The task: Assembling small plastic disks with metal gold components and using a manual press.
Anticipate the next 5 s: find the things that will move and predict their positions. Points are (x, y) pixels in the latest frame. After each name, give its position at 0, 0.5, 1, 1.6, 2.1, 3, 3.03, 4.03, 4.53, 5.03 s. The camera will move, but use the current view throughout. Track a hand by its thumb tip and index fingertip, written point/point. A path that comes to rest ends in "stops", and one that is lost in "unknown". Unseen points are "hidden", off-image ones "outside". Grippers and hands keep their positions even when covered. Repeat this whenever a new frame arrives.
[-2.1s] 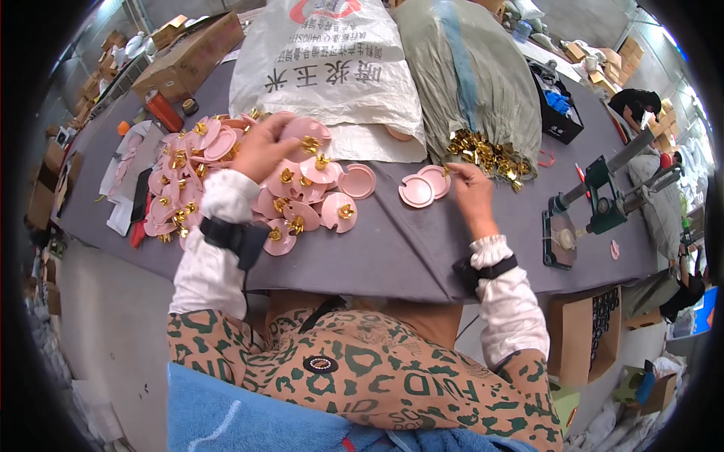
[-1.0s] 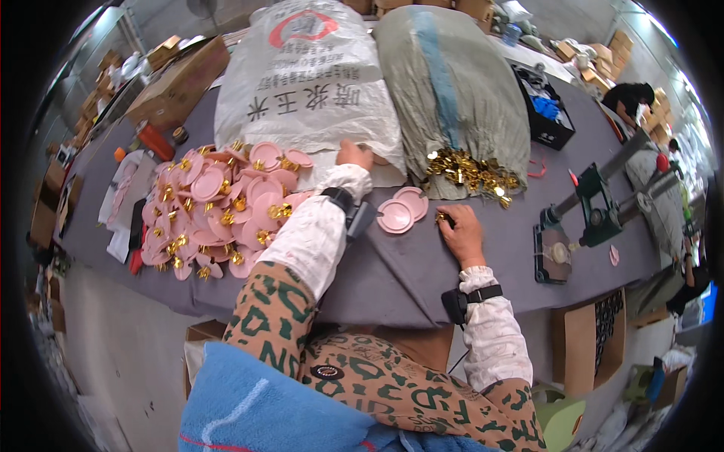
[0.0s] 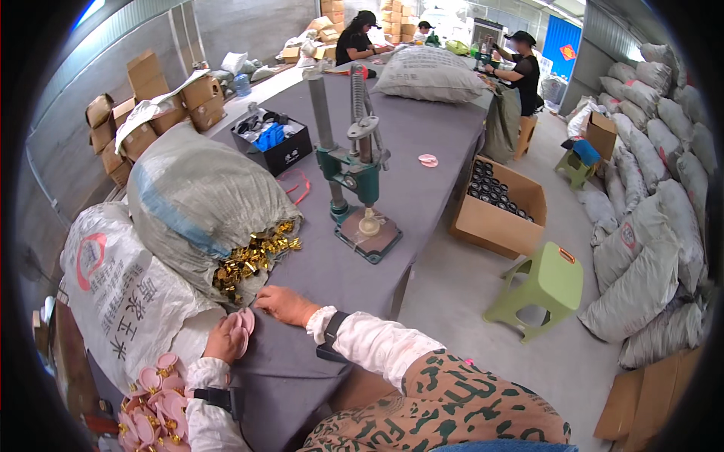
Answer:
pink plastic disk: (236, 331) (235, 329) (237, 338) (243, 357) (242, 370) (249, 384) (248, 383) (182, 415) stops
pink plastic disk: (245, 346) (245, 346) (245, 346) (245, 346) (245, 346) (245, 346) (245, 346) (259, 343) (247, 357) (254, 353)
gold crown knob: hidden hidden (255, 309) (251, 350) (247, 378) (256, 379) (254, 380) (186, 413) stops
gold crown knob: hidden hidden hidden hidden hidden hidden hidden hidden (253, 293) (249, 352)
left hand: (238, 330)/(236, 317) (241, 331)/(221, 324) (244, 335)/(223, 331) (255, 355)/(235, 346) (259, 371)/(243, 361) (262, 386)/(251, 377) (259, 388)/(246, 379) (271, 352)/(263, 347) (238, 361)/(244, 357) (249, 357)/(254, 353)
right hand: (266, 312)/(257, 306) (263, 318)/(261, 313) (261, 303)/(256, 295) (264, 348)/(254, 336) (262, 369)/(249, 367) (266, 375)/(259, 365) (262, 377)/(255, 367) (265, 271)/(260, 263) (271, 282)/(268, 275) (268, 342)/(255, 327)

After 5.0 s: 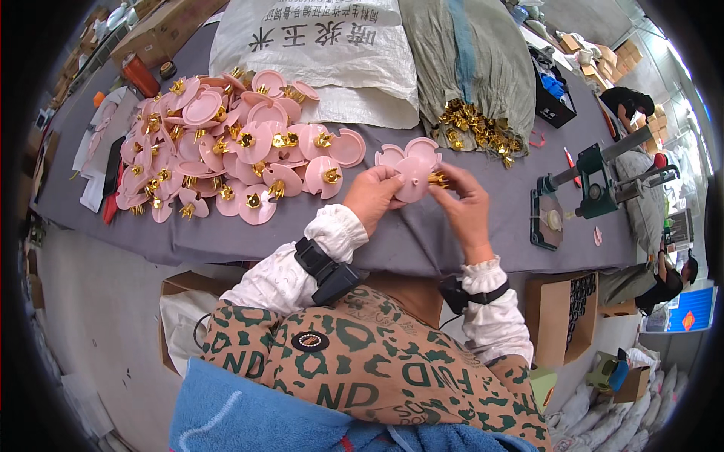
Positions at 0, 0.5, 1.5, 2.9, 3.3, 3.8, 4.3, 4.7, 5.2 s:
pink plastic disk: (412, 179) (411, 183) (276, 132) (276, 132) (276, 132) (276, 132) (276, 132) hidden hidden
gold crown knob: (438, 179) (418, 194) (279, 125) (279, 125) (279, 125) (279, 125) (279, 125) hidden hidden
gold crown knob: hidden hidden hidden (457, 162) (432, 160) (417, 164) hidden hidden hidden
left hand: (403, 175)/(405, 177) (406, 197)/(405, 191) (386, 157)/(390, 150) (423, 170)/(427, 154) (414, 154)/(420, 153) (410, 172)/(414, 160) (261, 87)/(270, 60) (366, 96)/(367, 79) (342, 136)/(341, 122)
right hand: (433, 188)/(441, 167) (412, 202)/(420, 189) (447, 155)/(452, 146) (458, 165)/(460, 154) (434, 169)/(439, 154) (419, 171)/(422, 160) (445, 154)/(445, 147) (459, 162)/(461, 153) (449, 163)/(451, 152)

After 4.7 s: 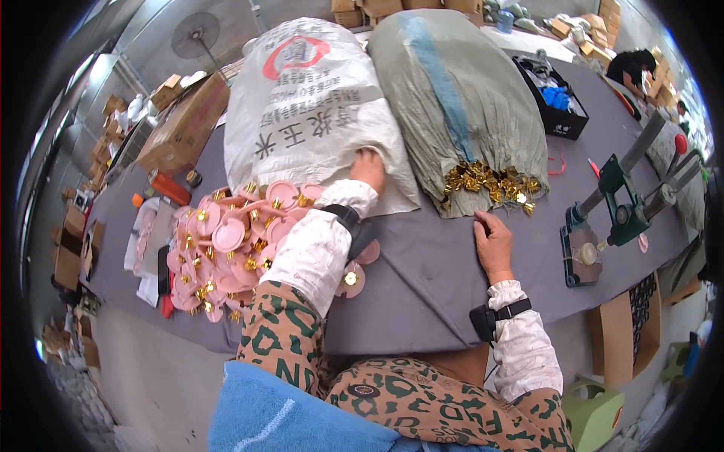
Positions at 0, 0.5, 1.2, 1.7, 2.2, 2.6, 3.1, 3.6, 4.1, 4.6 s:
handful of pink disks: hidden hidden (413, 208) (441, 245) (443, 240) (445, 239) (445, 239) hidden hidden hidden
pink plastic disk: hidden hidden hidden hidden hidden hidden (432, 266) (393, 273) (409, 286) (417, 297)
left hand: (376, 176)/(373, 157) (366, 219)/(362, 203) (397, 188)/(383, 189) (424, 229)/(422, 213) (395, 302)/(395, 284) (375, 271)/(375, 260) (422, 284)/(432, 269) (389, 278)/(393, 270) (404, 292)/(405, 286) (409, 301)/(413, 295)
right hand: (478, 223)/(479, 213) (467, 229)/(467, 217) (474, 219)/(474, 210) (472, 218)/(468, 211) (476, 218)/(470, 211) (528, 202)/(530, 187) (543, 229)/(547, 231) (498, 208)/(497, 194) (488, 214)/(490, 207) (442, 160)/(446, 143)

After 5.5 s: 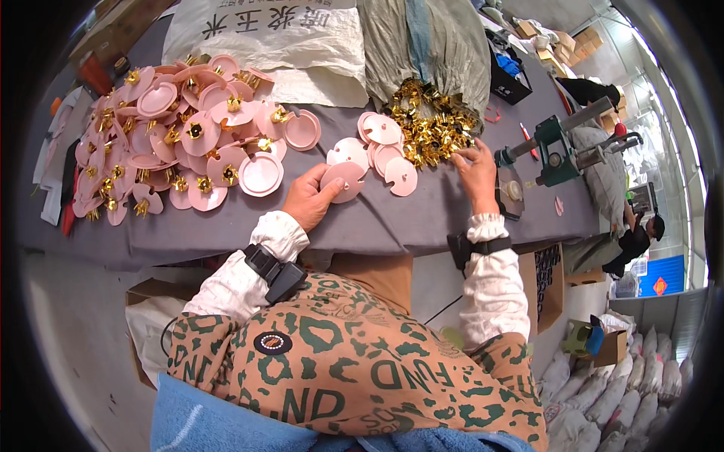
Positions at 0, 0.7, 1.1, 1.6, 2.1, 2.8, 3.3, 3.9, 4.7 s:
pink plastic disk: (343, 182) (344, 180) (350, 179) (358, 182) (285, 160) stops
gold crown knob: hidden (421, 163) (357, 191) (357, 192) (292, 153) stops
pink plastic disk: (348, 156) (348, 156) (348, 156) (348, 156) (351, 158) (352, 164) (366, 176) (285, 97) (285, 97)
gold crown knob: hidden hidden hidden hidden (417, 155) (361, 178) (367, 183) (286, 106) (286, 106)
gold crown knob: hidden hidden (451, 175) (451, 175) (451, 175) (451, 175) (451, 175) (458, 177) (389, 201)
left hand: (342, 180)/(346, 174) (346, 181)/(348, 175) (350, 186)/(354, 179) (347, 200)/(356, 179) (352, 181)/(355, 158) (347, 185)/(341, 158) (354, 193)/(363, 168) (395, 193)/(403, 180) (385, 197)/(385, 177)
right hand: (457, 162)/(460, 148) (424, 169)/(427, 161) (361, 201)/(366, 185) (359, 197)/(361, 189) (413, 159)/(418, 153) (362, 183)/(363, 173) (365, 189)/(368, 178) (451, 177)/(459, 167) (396, 200)/(398, 188)

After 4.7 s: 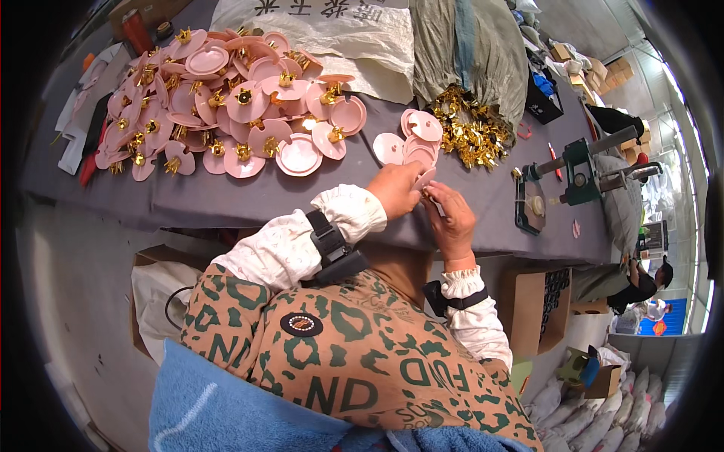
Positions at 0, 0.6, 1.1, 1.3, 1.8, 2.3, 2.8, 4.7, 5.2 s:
pink plastic disk: (389, 148) (389, 148) (390, 155) (400, 159) (409, 165) (320, 92) (334, 114) stops
gold crown knob: hidden (469, 158) (475, 178) (439, 170) (417, 173) (337, 94) (345, 108) stops
pink plastic disk: hidden (428, 165) (428, 165) (428, 165) (428, 165) (428, 165) (417, 160) (323, 44) (323, 44)
gold crown knob: hidden hidden hidden hidden hidden hidden hidden (453, 156) (421, 162)
left hand: (419, 192)/(421, 173) (322, 93)/(326, 69) (392, 157)/(389, 131) (397, 163)/(392, 146) (404, 173)/(403, 156) (320, 89)/(325, 69) (415, 181)/(416, 168) (419, 159)/(419, 147) (410, 161)/(406, 155)
right hand: (429, 196)/(433, 184) (464, 163)/(473, 154) (469, 179)/(477, 170) (440, 178)/(446, 166) (417, 179)/(424, 169) (458, 159)/(463, 152) (461, 162)/(465, 163) (453, 164)/(460, 156) (425, 169)/(427, 157)

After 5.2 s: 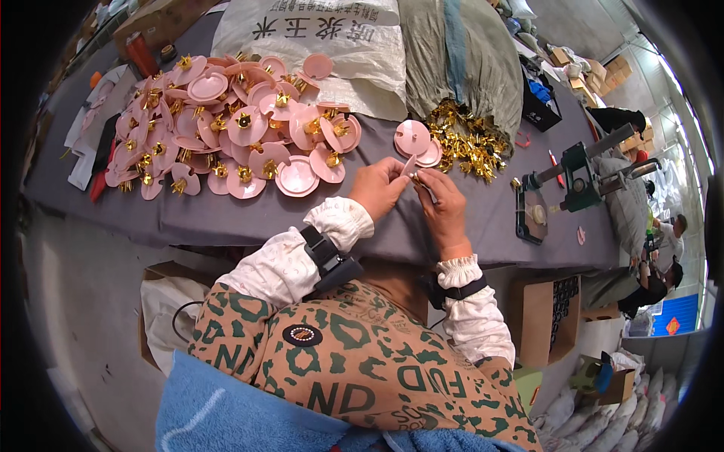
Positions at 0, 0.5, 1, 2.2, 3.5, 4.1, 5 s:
pink plastic disk: (408, 167) (409, 166) (408, 171) (304, 88) hidden hidden hidden
gold crown knob: (415, 177) (418, 180) (405, 184) (310, 90) hidden hidden hidden
pink plastic disk: (412, 137) (412, 137) (412, 137) (399, 156) hidden (311, 79) (311, 79)
pink plastic disk: hidden hidden hidden (417, 147) (417, 147) (417, 135) (401, 139)
gold crown knob: hidden hidden hidden hidden (451, 159) (455, 154) (402, 151)
left hand: (405, 177)/(401, 172) (404, 175)/(405, 171) (394, 182)/(397, 175) (410, 157)/(396, 137) (347, 112)/(354, 86) (414, 137)/(416, 136) (396, 158)/(400, 141)
right hand: (420, 185)/(421, 172) (423, 187)/(423, 172) (414, 184)/(409, 176) (448, 175)/(455, 164) (448, 165)/(454, 151) (454, 160)/(463, 150) (408, 152)/(407, 144)

